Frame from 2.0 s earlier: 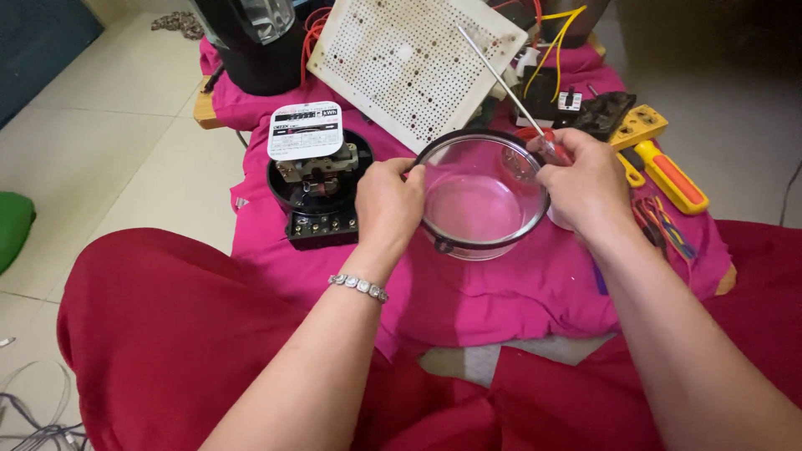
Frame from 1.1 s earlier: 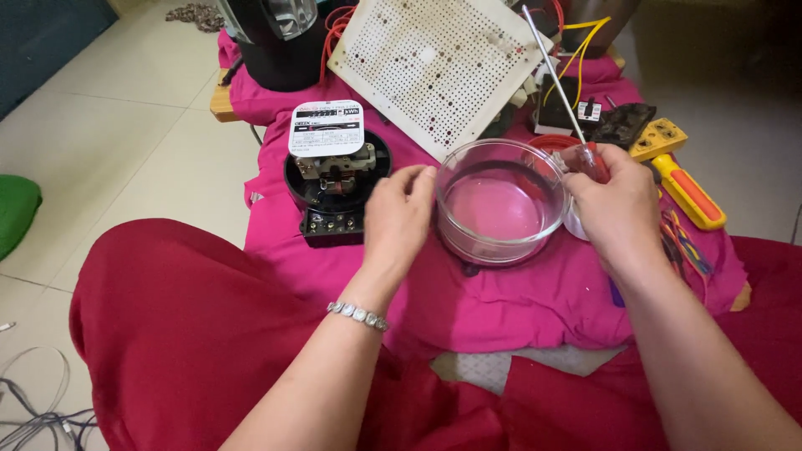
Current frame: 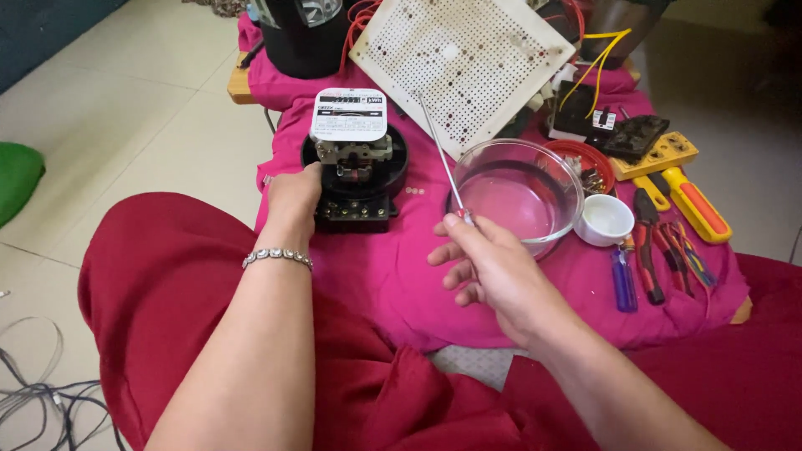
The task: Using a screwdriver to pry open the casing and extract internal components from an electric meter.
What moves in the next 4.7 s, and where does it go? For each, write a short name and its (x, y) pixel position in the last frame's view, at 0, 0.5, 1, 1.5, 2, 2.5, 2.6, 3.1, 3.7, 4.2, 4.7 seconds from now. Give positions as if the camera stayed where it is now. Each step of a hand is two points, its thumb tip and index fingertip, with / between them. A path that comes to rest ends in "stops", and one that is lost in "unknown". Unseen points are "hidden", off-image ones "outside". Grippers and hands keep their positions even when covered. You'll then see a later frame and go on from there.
red-handled screwdriver: (456, 197) (462, 205) (485, 191) (472, 182) (461, 169) (468, 148) (467, 143) (480, 134) (435, 125) (420, 113) (402, 100)
black electric meter with white faceplate: (355, 160) (363, 159) (365, 147) (363, 152) (367, 154) (366, 154) (365, 153) (372, 153) (366, 151) stops
left hand: (324, 169)/(313, 186) (340, 177)/(321, 173) (344, 178)/(316, 145) (330, 157)/(317, 141) (337, 162)/(318, 140) (335, 164)/(312, 135) (336, 164)/(312, 134) (345, 173)/(312, 116) (331, 172)/(310, 112) (337, 176)/(311, 113) (337, 172)/(308, 117)
right hand: (452, 214)/(440, 227) (455, 218)/(445, 231) (478, 211)/(468, 224) (485, 214)/(471, 189) (490, 210)/(471, 171) (501, 175)/(489, 143) (505, 169)/(491, 140) (520, 143)/(501, 136) (464, 138)/(453, 132) (423, 118)/(412, 118) (415, 105)/(406, 115)

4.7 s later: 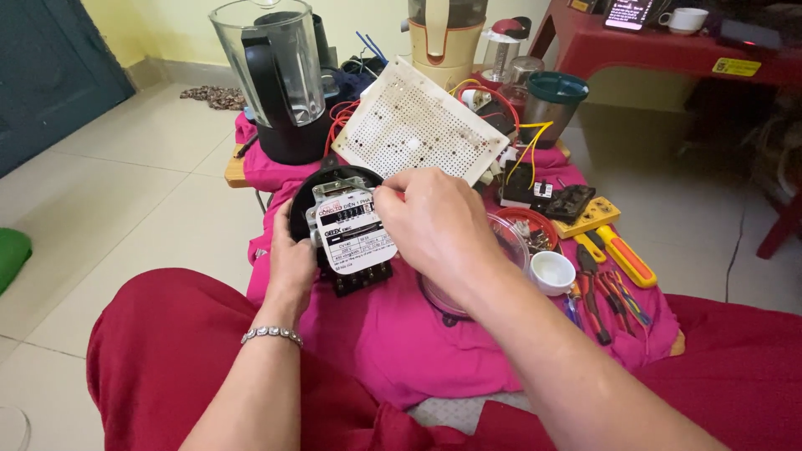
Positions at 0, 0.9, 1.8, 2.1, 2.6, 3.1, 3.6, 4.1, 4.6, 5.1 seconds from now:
red-handled screwdriver: (375, 190) (374, 189) (366, 212) (368, 214) (359, 207) (388, 222) (391, 242) (379, 234) (386, 227) (388, 233)
left hand: (322, 242)/(297, 198) (324, 244)/(296, 200) (311, 255)/(295, 197) (309, 256)/(294, 199) (315, 257)/(300, 197) (307, 216)/(308, 188) (320, 171)/(327, 180) (313, 181)/(328, 187) stops
right hand: (384, 195)/(378, 199) (390, 191)/(382, 203) (368, 218)/(370, 209) (376, 223)/(369, 212) (384, 235)/(366, 225) (403, 235)/(385, 220) (394, 233)/(378, 237) (389, 242)/(387, 230) (410, 234)/(391, 231) (409, 245)/(392, 236)

